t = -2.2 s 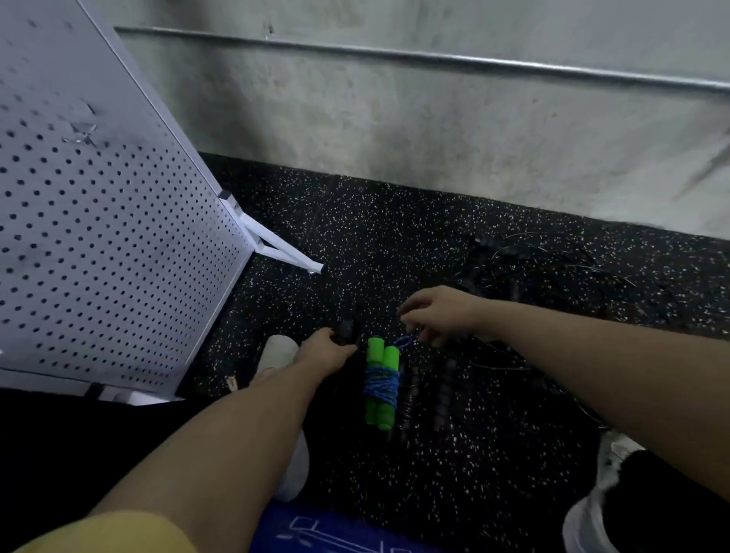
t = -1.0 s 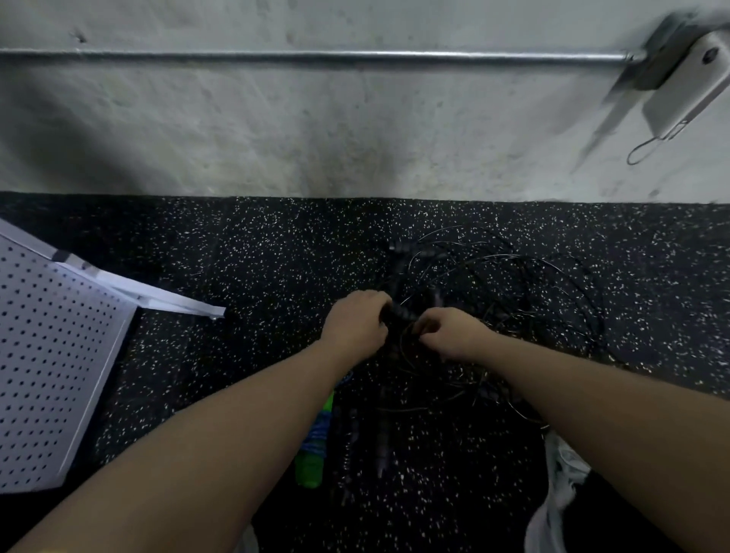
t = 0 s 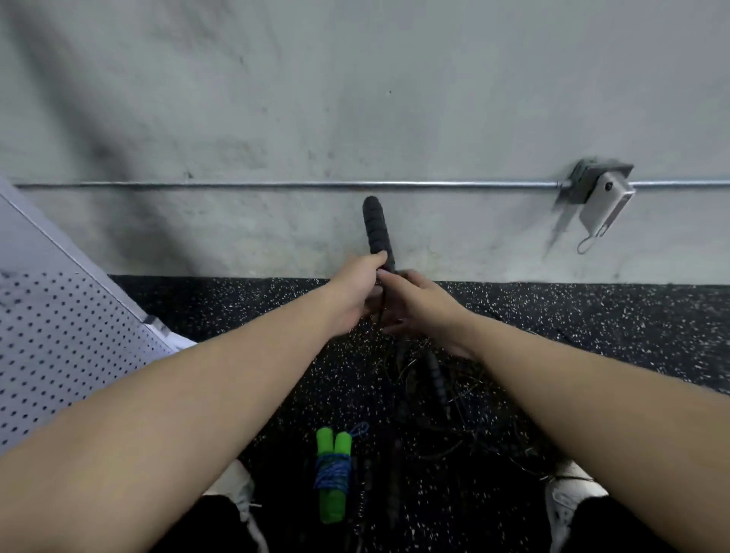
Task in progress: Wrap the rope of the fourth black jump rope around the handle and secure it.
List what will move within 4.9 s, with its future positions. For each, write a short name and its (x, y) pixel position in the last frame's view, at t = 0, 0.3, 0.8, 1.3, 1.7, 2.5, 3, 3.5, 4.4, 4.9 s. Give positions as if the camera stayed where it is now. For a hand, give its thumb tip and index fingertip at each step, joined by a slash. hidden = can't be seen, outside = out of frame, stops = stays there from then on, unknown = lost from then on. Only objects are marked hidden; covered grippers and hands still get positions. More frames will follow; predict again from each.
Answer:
black jump rope with ribbed foam handles: (379, 237) (363, 224) (373, 220) (397, 278) (460, 298) (455, 300) (452, 306) (429, 277) (476, 299) (458, 273)
left hand: (385, 253)/(395, 268) (379, 233)/(368, 250) (395, 209)/(381, 206) (438, 266)/(422, 252) (515, 289)/(493, 266) (498, 283)/(491, 275) (491, 290)/(482, 279) (464, 242)/(447, 238) (515, 283)/(509, 277) (495, 237)/(486, 234)
right hand: (379, 272)/(376, 282) (393, 255)/(389, 271) (421, 228)/(418, 244) (468, 218)/(461, 236) (514, 182)/(483, 202) (514, 208)/(503, 213) (515, 251)/(490, 258) (488, 272)/(484, 284) (548, 246)/(522, 249) (503, 279)/(512, 290)

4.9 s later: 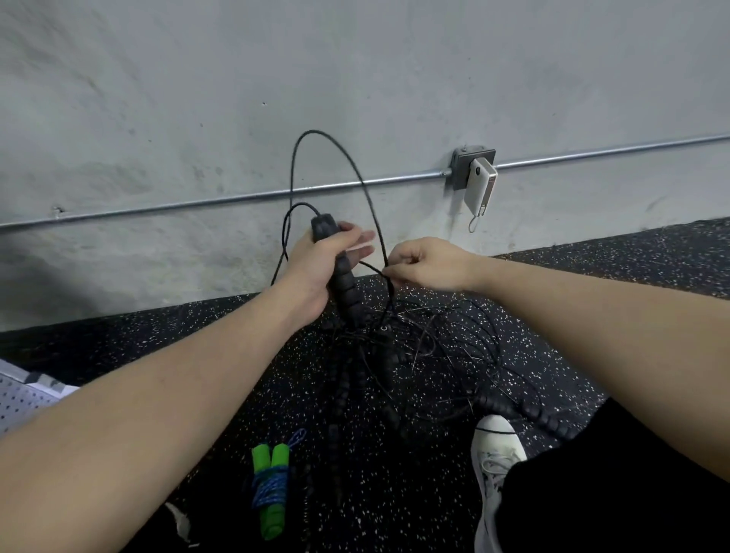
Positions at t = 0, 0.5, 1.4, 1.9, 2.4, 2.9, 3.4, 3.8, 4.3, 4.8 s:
black jump rope with ribbed foam handles: (340, 271) (359, 312) (354, 287) (341, 285) (298, 250) (327, 253) (336, 279) (361, 289) (354, 274) (365, 291)
left hand: (365, 233)/(356, 231) (379, 326)/(375, 312) (387, 272)/(377, 268) (375, 262)/(359, 257) (320, 217)/(306, 211) (353, 216)/(345, 213) (348, 231)/(346, 237) (391, 277)/(387, 261) (382, 242)/(368, 234) (402, 278)/(391, 267)
right hand: (383, 270)/(391, 279) (407, 200)/(407, 209) (387, 291)/(388, 280) (381, 272)/(380, 267) (409, 255)/(426, 252) (383, 276)/(381, 281) (389, 235)/(403, 247) (391, 198)/(395, 206) (400, 267)/(387, 271) (384, 218)/(390, 230)

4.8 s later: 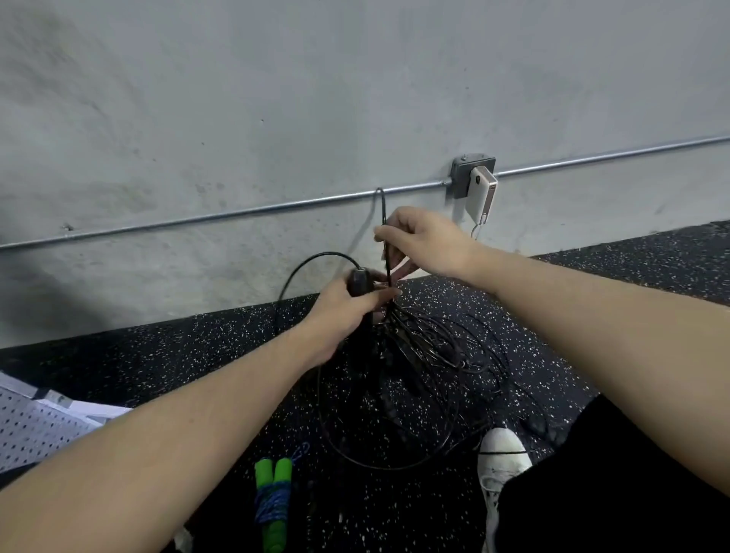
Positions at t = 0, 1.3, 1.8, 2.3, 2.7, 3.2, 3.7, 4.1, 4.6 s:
black jump rope with ribbed foam handles: (360, 306) (365, 310) (346, 308) (363, 299) (351, 286) (335, 318) (347, 308) (391, 316) (366, 286)
left hand: (397, 292)/(387, 281) (389, 299)/(382, 290) (353, 314)/(353, 299) (399, 287)/(379, 272) (388, 255)/(363, 251) (361, 288)/(355, 287) (367, 303)/(359, 294) (420, 321)/(416, 304) (402, 264)/(381, 255)
right hand: (378, 233)/(383, 244) (387, 262)/(386, 264) (422, 204)/(420, 205) (434, 200)/(417, 202) (392, 290)/(390, 293) (410, 229)/(402, 241) (441, 169)/(423, 173) (439, 154)/(433, 150) (410, 286)/(405, 284)

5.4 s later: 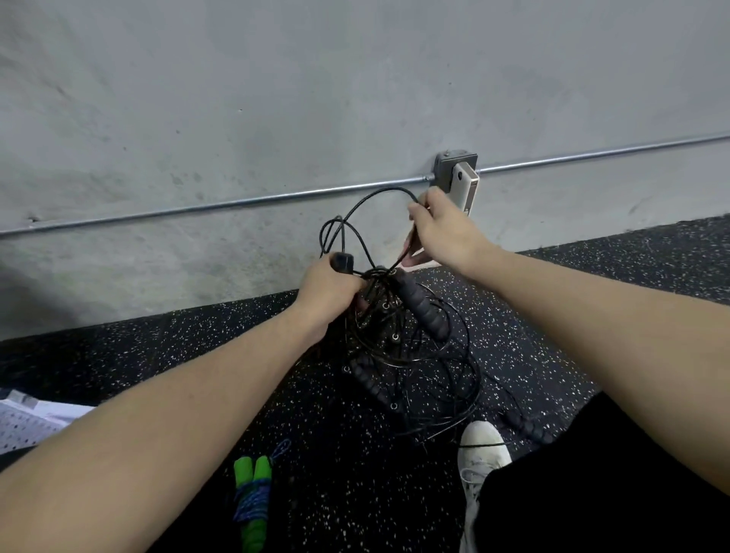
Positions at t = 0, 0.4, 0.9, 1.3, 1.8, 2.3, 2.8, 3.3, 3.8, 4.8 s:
black jump rope with ribbed foam handles: (341, 294) (331, 294) (365, 311) (349, 273) (357, 296) (340, 289) (288, 283) (237, 285) (230, 284) (214, 283)
left hand: (364, 286)/(358, 274) (356, 279)/(346, 275) (386, 318)/(382, 305) (386, 244)/(367, 235) (398, 276)/(386, 263) (373, 258)/(359, 250) (309, 234)/(287, 227) (198, 226)/(216, 251) (232, 232)/(242, 232) (188, 279)/(240, 285)
right hand: (412, 207)/(414, 219) (407, 192)/(407, 202) (455, 173)/(447, 182) (394, 295)/(385, 295) (397, 210)/(390, 223) (395, 220)/(377, 242) (312, 291)/(306, 273) (278, 230)/(271, 229) (249, 229)/(247, 225) (235, 207)/(277, 237)

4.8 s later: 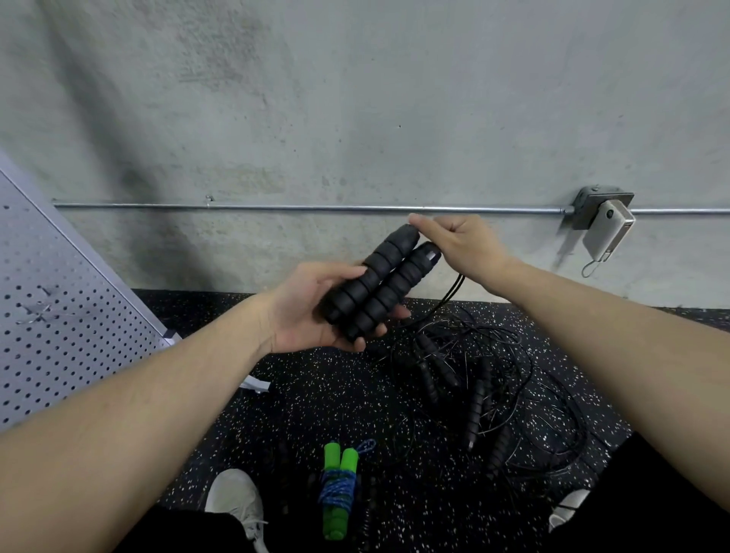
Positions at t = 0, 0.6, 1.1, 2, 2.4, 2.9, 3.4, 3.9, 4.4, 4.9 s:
black jump rope with ribbed foam handles: (380, 282) (312, 225) (320, 216) (381, 262) (407, 329) (356, 328) (353, 241) (376, 229) (416, 300) (403, 374)
left hand: (369, 276)/(402, 288) (319, 220)/(310, 204) (345, 237)/(339, 226) (363, 300)/(376, 295) (377, 364)/(394, 313) (371, 326)/(372, 321) (359, 262)/(345, 255) (349, 254)/(348, 235) (372, 292)/(398, 287) (389, 349)/(412, 342)
right hand: (410, 217)/(439, 250) (388, 232)/(375, 255) (366, 276)/(379, 299) (414, 285)/(455, 291) (405, 292)/(419, 292) (356, 285)/(372, 298) (363, 274)/(367, 299) (381, 272)/(391, 307) (416, 338)/(411, 325) (396, 326)/(396, 320)

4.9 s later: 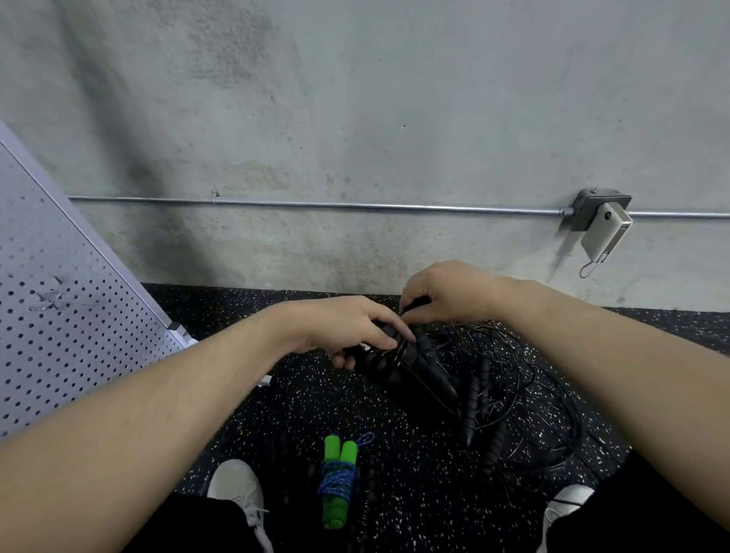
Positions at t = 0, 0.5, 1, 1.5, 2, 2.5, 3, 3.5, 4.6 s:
black jump rope with ribbed foam handles: (405, 365) (380, 299) (356, 241) (371, 224) (402, 324) (365, 264) (361, 230) (373, 220) (400, 310)
left hand: (393, 339)/(415, 333) (360, 274)/(372, 260) (329, 246)/(339, 234) (329, 240)/(336, 241) (376, 293)/(394, 291) (345, 242)/(353, 235) (335, 226)/(338, 214) (330, 221)/(349, 212) (381, 287)/(382, 282)
right hand: (399, 318)/(399, 314) (375, 258)/(375, 257) (364, 271)/(368, 298) (394, 275)/(433, 291) (408, 287)/(418, 278) (413, 239)/(424, 264) (382, 244)/(371, 269) (376, 262)/(376, 285) (405, 274)/(412, 283)

